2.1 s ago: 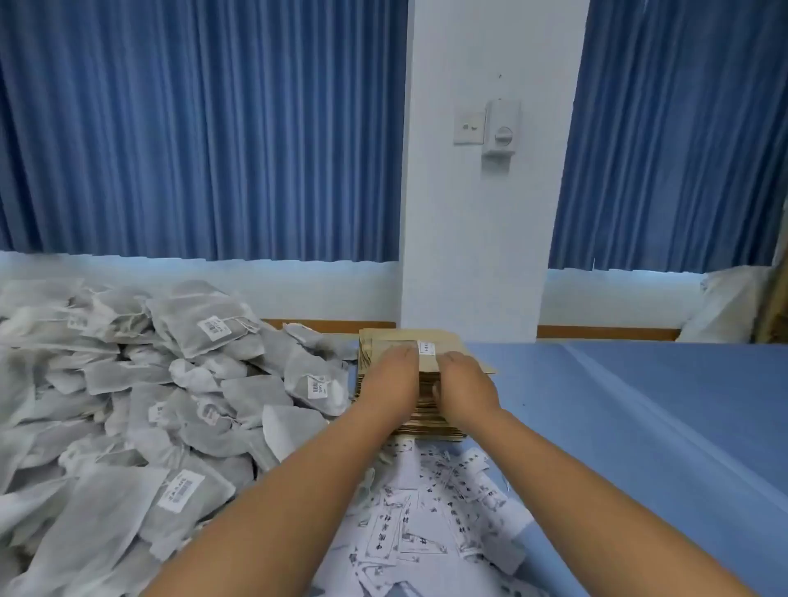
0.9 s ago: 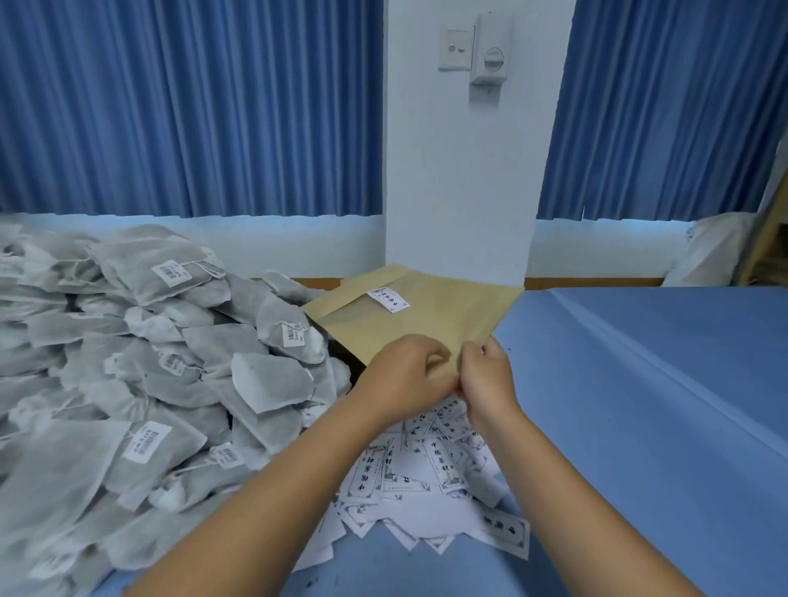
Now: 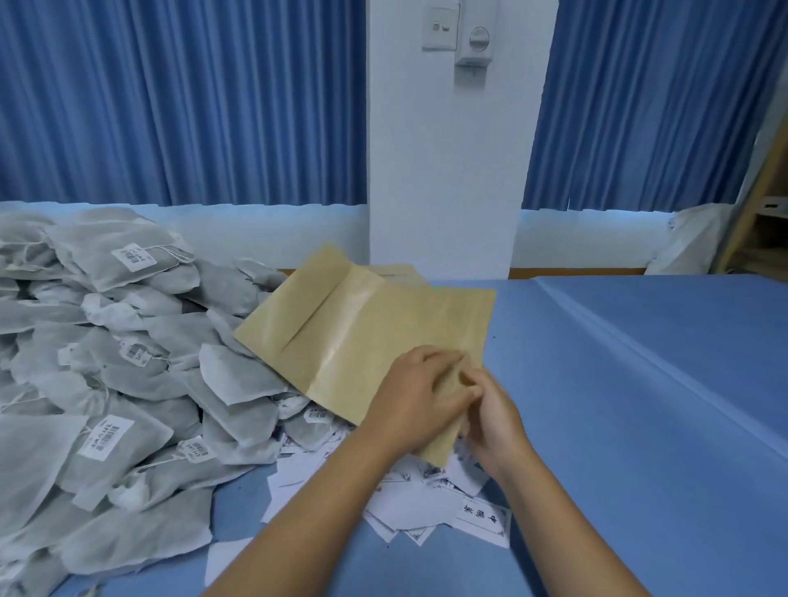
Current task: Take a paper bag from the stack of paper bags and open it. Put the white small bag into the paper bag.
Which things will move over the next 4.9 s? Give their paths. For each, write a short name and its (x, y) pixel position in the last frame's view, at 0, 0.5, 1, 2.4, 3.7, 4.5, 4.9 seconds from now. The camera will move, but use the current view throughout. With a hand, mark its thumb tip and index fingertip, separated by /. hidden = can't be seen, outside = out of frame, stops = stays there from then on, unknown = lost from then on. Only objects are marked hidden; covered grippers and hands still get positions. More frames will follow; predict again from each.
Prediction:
brown kraft paper bag: (369, 345) (336, 347) (343, 359) (138, 473) (159, 471) (123, 444) (115, 476)
left hand: (477, 387)/(463, 348) (431, 387)/(426, 372) (429, 377)/(420, 394) (230, 373)/(233, 397) (290, 385)/(287, 409) (282, 384)/(282, 404) (256, 376)/(256, 398)
right hand: (458, 367)/(443, 364) (428, 375)/(405, 378) (437, 384)/(442, 416) (289, 405)/(286, 389) (394, 370)/(400, 374) (304, 417)/(282, 441) (321, 361)/(343, 347)

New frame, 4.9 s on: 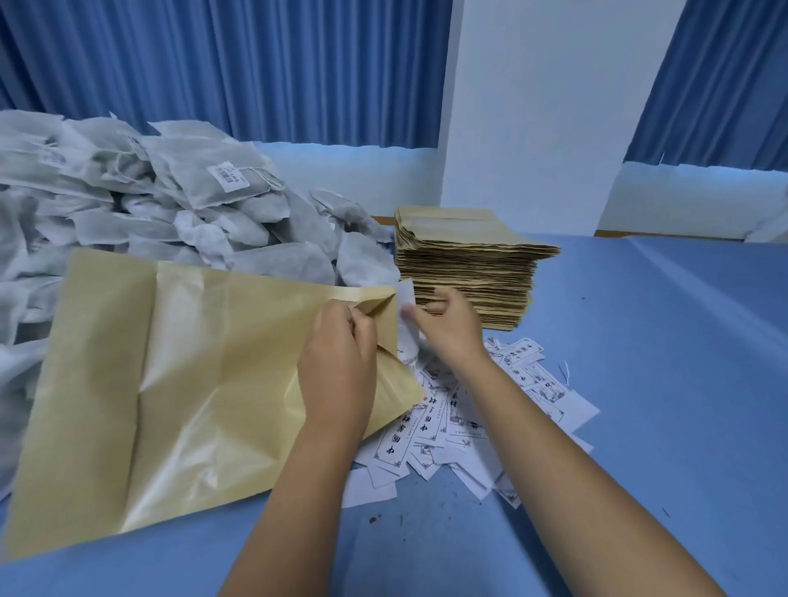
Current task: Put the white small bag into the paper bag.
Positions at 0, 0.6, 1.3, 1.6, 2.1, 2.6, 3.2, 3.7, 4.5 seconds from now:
brown kraft paper bag: (215, 394) (229, 397) (249, 392) (219, 411) (211, 413) (211, 409) (197, 402) (194, 406) (191, 401)
small white sachet: (408, 320) (428, 327) hidden hidden hidden hidden hidden hidden hidden
small white sachet: hidden hidden (400, 300) (405, 313) (430, 309) hidden hidden hidden hidden
small white sachet: hidden hidden hidden hidden hidden hidden (411, 343) (419, 317) hidden
left hand: (347, 311)/(347, 333) (364, 317)/(368, 325) (397, 325)/(404, 342) (364, 315)/(375, 324) (355, 313)/(366, 323) (372, 321)/(384, 331) (351, 310)/(363, 325) (349, 316)/(362, 326) (345, 311)/(360, 319)
right hand: (405, 303)/(426, 291) (441, 317)/(451, 309) (378, 344)/(377, 362) (412, 318)/(426, 310) (444, 305)/(445, 305) (384, 345)/(387, 360) (404, 349)/(415, 324) (413, 316)/(436, 305) (340, 332)/(343, 348)

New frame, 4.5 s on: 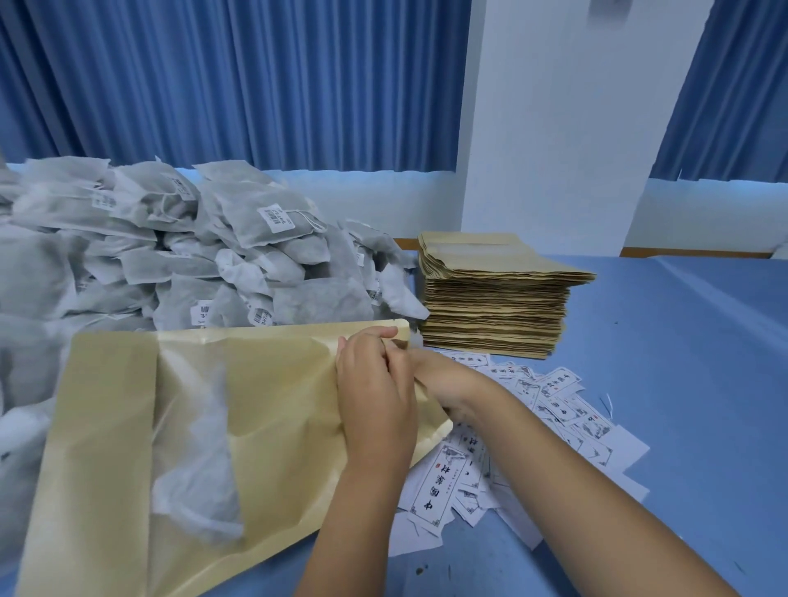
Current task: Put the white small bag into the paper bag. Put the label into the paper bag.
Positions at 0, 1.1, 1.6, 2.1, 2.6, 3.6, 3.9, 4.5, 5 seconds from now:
brown kraft paper bag: (234, 443) (269, 434) (287, 422) (294, 430) (293, 432) (328, 417) (335, 418) (319, 426) (352, 409)
white paper label: hidden hidden hidden (518, 444) (539, 444) hidden hidden hidden hidden
left hand: (384, 347)/(398, 355) (421, 349)/(430, 367) (448, 353)/(456, 376) (443, 363)/(447, 388) (445, 365)/(452, 388) (502, 370)/(510, 389) (494, 368)/(500, 386) (483, 366)/(492, 377) (533, 351)/(538, 368)
right hand: (377, 367)/(381, 385) (426, 381)/(417, 375) (424, 372)/(410, 378) (512, 451)/(504, 415) (502, 412)/(509, 410) unknown

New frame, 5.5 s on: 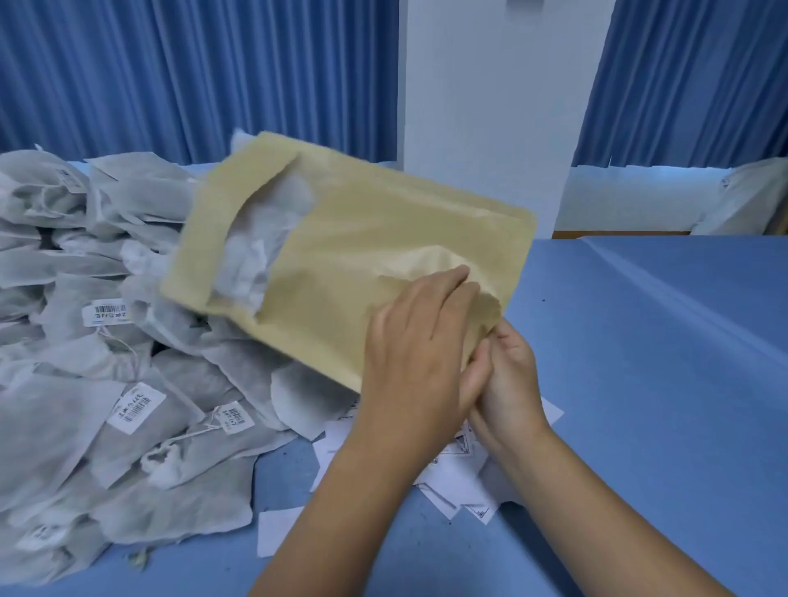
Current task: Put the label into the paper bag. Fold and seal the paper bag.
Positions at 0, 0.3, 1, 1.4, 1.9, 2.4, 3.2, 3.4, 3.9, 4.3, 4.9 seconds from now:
brown kraft paper bag: (357, 259) (395, 269) (400, 279) (416, 269) (411, 274) (402, 281) (400, 285) (402, 281) (366, 283) (371, 285) (405, 287)
left hand: (475, 342)/(469, 291) (453, 385)/(467, 306) (339, 355)/(390, 327) (400, 342)/(406, 346) (355, 328)/(362, 332) (362, 323)/(376, 347) (375, 344)/(392, 337) (401, 333)/(415, 348) (391, 314)/(395, 346) (421, 335)/(435, 381) (386, 328)/(395, 350)
right hand: (455, 329)/(445, 305) (455, 338)/(443, 319) (470, 327)/(473, 347) (464, 323)/(471, 345) (448, 331)/(467, 356) (430, 333)/(421, 360) (415, 333)/(414, 348) (424, 327)/(419, 348) (433, 335)/(439, 359) (422, 343)/(426, 371) (442, 337)/(457, 366)

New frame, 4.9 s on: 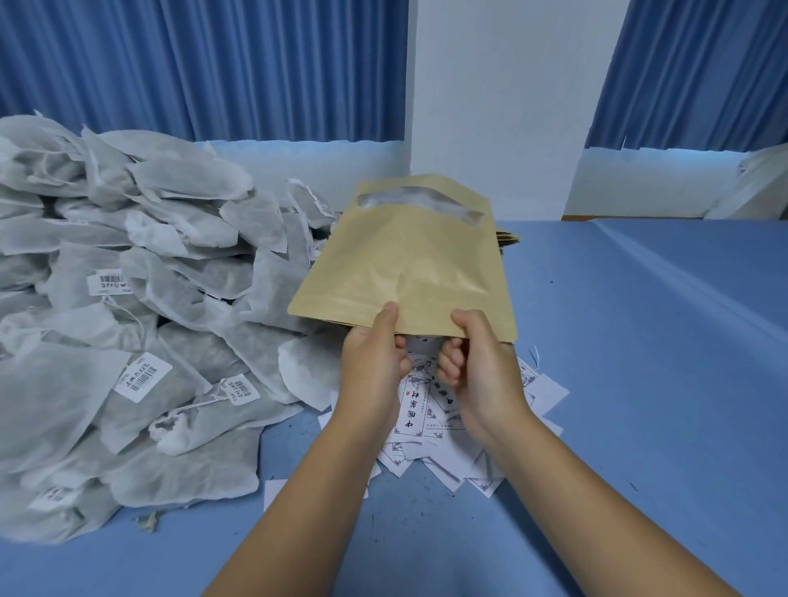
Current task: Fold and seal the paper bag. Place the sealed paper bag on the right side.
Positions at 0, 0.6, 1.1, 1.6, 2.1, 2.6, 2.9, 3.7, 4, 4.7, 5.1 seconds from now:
brown kraft paper bag: (412, 261) (447, 264) (462, 263) (462, 263) (438, 264) (429, 263) (425, 261) (733, 298) stops
brown kraft paper bag: (472, 218) (472, 218) (472, 218) (472, 218) (472, 218) (472, 218) (472, 218) (472, 218) (420, 217) (478, 262) (437, 304)
left hand: (392, 304)/(401, 326) (412, 313)/(431, 345) (421, 312)/(423, 340) (412, 314)/(420, 328) (415, 316)/(415, 335) (408, 311)/(407, 332) (410, 310)/(413, 333) (410, 325)/(411, 336) (396, 323)/(399, 333) (386, 297)/(399, 320) (354, 288)/(355, 297)
right hand: (449, 313)/(464, 342) (427, 321)/(445, 354) (424, 317)/(440, 345) (423, 318)/(441, 349) (433, 314)/(449, 354) (437, 308)/(442, 344) (436, 307)/(441, 341) (440, 273)/(429, 245) (414, 259)/(414, 228) (516, 323)/(522, 323) (543, 350)/(541, 339)

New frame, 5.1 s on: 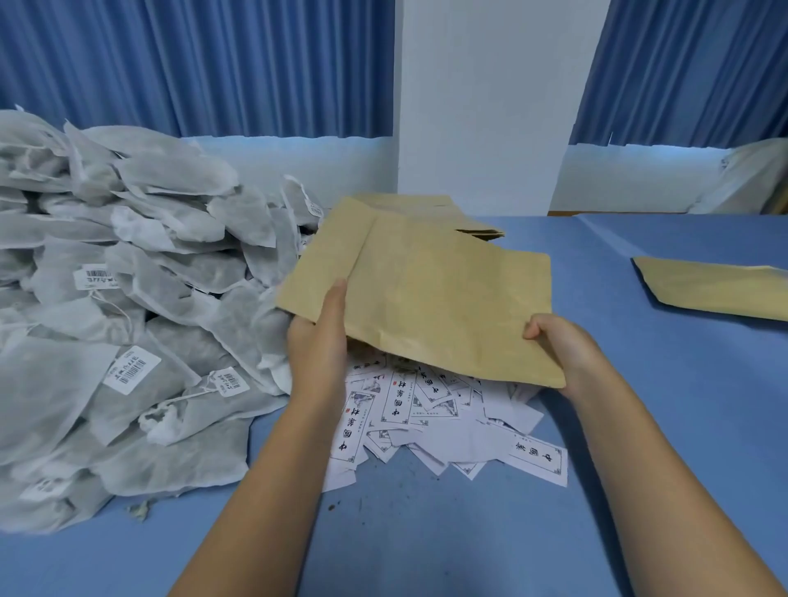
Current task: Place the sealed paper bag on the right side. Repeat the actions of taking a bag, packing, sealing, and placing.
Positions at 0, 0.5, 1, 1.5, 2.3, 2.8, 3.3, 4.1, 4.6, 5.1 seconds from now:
brown kraft paper bag: (419, 293) (448, 374) (364, 372) (358, 371) (365, 366) (359, 370) (354, 375) (314, 367) (286, 360) (264, 364)
small white sachet: (280, 359) (285, 353) (311, 386) (311, 386) (311, 386) (307, 389) (409, 289) hidden hidden hidden
left hand: (341, 281)/(342, 290) (366, 353)/(332, 295) (433, 315)/(436, 328) (421, 310)/(428, 329) (412, 336)/(403, 361) unknown
right hand: (525, 340)/(523, 330) (557, 367)/(574, 355) (427, 318)/(406, 326) (426, 310)/(403, 323) (470, 337)/(470, 333) (295, 385)/(300, 339) (416, 275)/(413, 286) (421, 341)/(424, 359) (398, 272)/(372, 275) (323, 279)/(321, 287)

